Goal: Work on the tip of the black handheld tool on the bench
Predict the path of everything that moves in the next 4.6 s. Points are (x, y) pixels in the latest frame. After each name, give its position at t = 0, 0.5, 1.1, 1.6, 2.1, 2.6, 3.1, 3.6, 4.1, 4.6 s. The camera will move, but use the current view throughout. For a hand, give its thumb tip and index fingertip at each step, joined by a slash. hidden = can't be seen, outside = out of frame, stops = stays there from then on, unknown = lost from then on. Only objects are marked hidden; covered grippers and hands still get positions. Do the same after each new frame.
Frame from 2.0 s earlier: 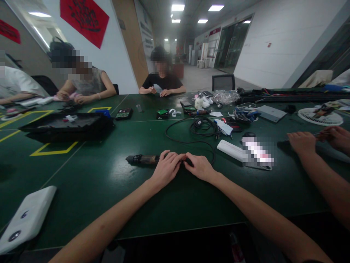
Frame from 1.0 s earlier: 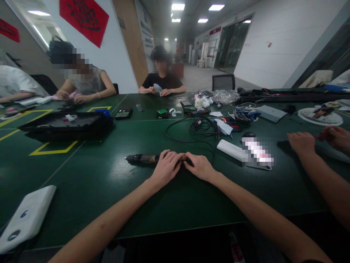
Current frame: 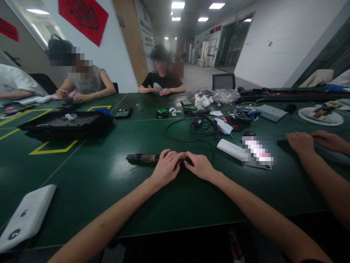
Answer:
left hand: (179, 162)/(185, 153) (179, 162)/(185, 153) (179, 162)/(185, 154) (180, 161)/(185, 153) (180, 162)/(185, 153) (180, 162)/(186, 153) (180, 162)/(185, 153) (173, 161)/(184, 155) stops

